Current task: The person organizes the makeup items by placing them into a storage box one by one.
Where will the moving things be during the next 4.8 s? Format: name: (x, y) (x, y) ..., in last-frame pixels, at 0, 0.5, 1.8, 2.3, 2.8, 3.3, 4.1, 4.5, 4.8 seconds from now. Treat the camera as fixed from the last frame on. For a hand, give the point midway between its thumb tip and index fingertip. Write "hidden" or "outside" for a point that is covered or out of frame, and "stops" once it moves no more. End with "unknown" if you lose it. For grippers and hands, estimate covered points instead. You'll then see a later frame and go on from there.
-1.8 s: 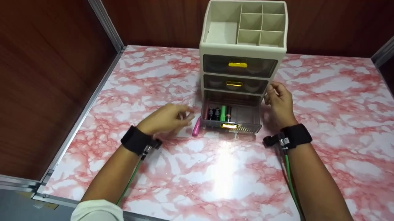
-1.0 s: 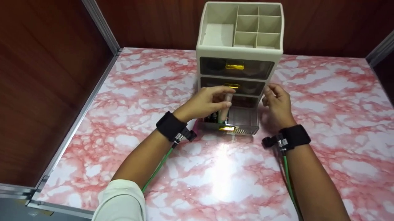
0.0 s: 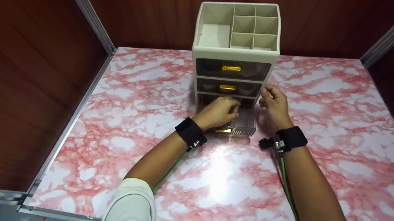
beige lipstick tube: (236, 109) (233, 111) hidden hidden hidden (229, 117) stops
left hand: (242, 108) (237, 113) (235, 116) (233, 114) (231, 112) (222, 121) (200, 123) (198, 123) (195, 122)

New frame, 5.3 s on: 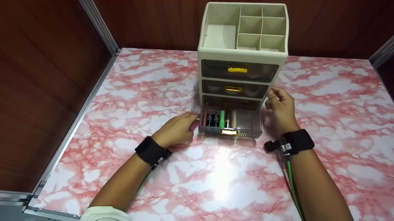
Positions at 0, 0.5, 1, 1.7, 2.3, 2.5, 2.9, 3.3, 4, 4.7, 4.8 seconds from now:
pink lipstick tube: (194, 125) (188, 119) (193, 110) (214, 106) (233, 102) (240, 105) (247, 110) (248, 113) (245, 115) (242, 117) (242, 117)
left hand: (197, 124) (198, 114) (201, 107) (221, 103) (241, 99) (247, 103) (254, 109) (256, 111) (250, 116) (246, 119) (246, 119)

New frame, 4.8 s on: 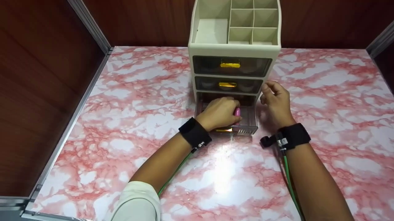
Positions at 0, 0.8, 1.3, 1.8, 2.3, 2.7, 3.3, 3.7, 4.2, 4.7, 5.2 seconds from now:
pink lipstick tube: (237, 113) (237, 115) (237, 115) (237, 115) (221, 111) stops
clear drawer with gold handle: (228, 126) (228, 126) (228, 126) (228, 126) (228, 126) (228, 126) (222, 120) (222, 121) (222, 121) (222, 121) (222, 116)
left hand: (241, 115) (239, 118) (240, 117) (243, 114) (237, 110) (203, 113) (192, 128) (192, 127) (194, 127) (195, 128) (196, 122)
right hand: (264, 83) (265, 83) (265, 83) (264, 83) (265, 83) (265, 82) (268, 93) (261, 118) (256, 131) (257, 131) (259, 124)

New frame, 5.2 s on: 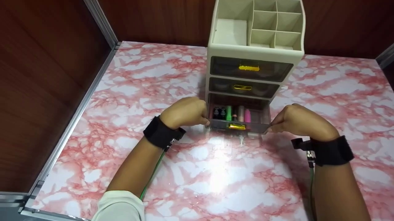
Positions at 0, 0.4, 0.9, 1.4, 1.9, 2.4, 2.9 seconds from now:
clear drawer with gold handle: (238, 120) (238, 115) (238, 111) (237, 107) (237, 104) (238, 103) hidden
left hand: (208, 124) (209, 119) (209, 112) (210, 106) (211, 98) (211, 96) unknown
right hand: (272, 129) (270, 125) (269, 118) (270, 110) (268, 100) (268, 103) unknown

